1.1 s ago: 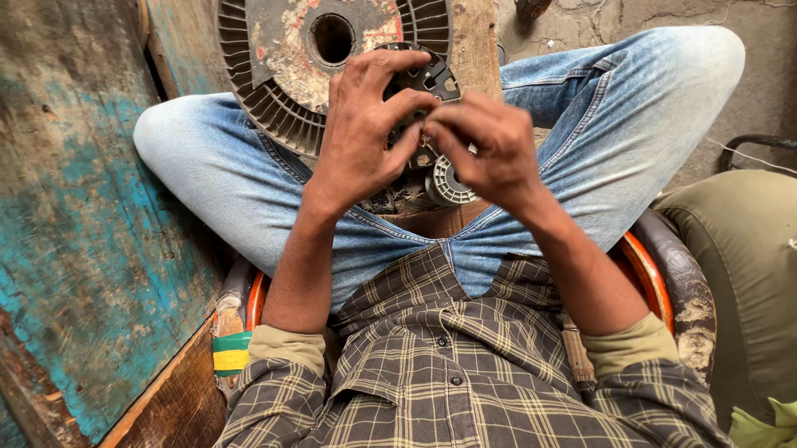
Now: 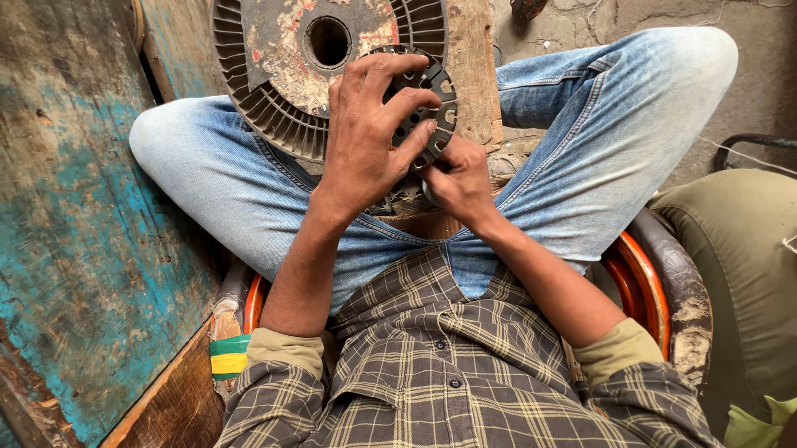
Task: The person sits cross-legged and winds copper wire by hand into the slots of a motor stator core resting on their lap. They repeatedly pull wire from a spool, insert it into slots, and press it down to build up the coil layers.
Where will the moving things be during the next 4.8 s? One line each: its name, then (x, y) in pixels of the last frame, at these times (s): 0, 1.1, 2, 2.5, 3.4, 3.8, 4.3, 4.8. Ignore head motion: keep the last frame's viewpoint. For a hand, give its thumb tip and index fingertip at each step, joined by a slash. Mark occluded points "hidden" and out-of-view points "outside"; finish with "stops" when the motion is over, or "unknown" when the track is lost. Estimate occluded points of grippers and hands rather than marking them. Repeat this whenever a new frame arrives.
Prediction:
thin copper wire: (426, 159) (434, 91) (451, 131) (432, 160) (436, 111) (453, 132) (432, 157) (432, 152)
right hand: (422, 160)/(424, 159) (440, 94)/(445, 86) (454, 136)/(455, 130) (434, 174)/(433, 168) (446, 117)/(448, 108) (469, 139)/(474, 138) (429, 167)/(429, 159) (440, 159)/(440, 152)

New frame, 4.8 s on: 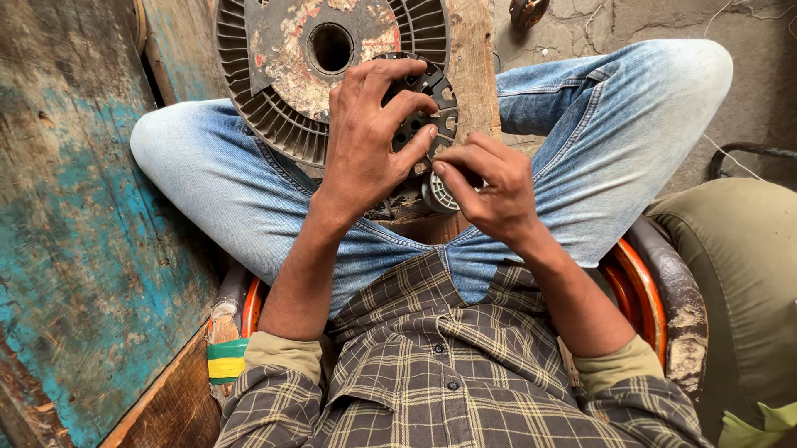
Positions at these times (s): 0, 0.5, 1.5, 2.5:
thin copper wire: (431, 159) (428, 114) (432, 163) (434, 156)
right hand: (439, 166)/(439, 159) (436, 117)/(438, 109) (437, 182)/(434, 174) (437, 105)/(444, 97)

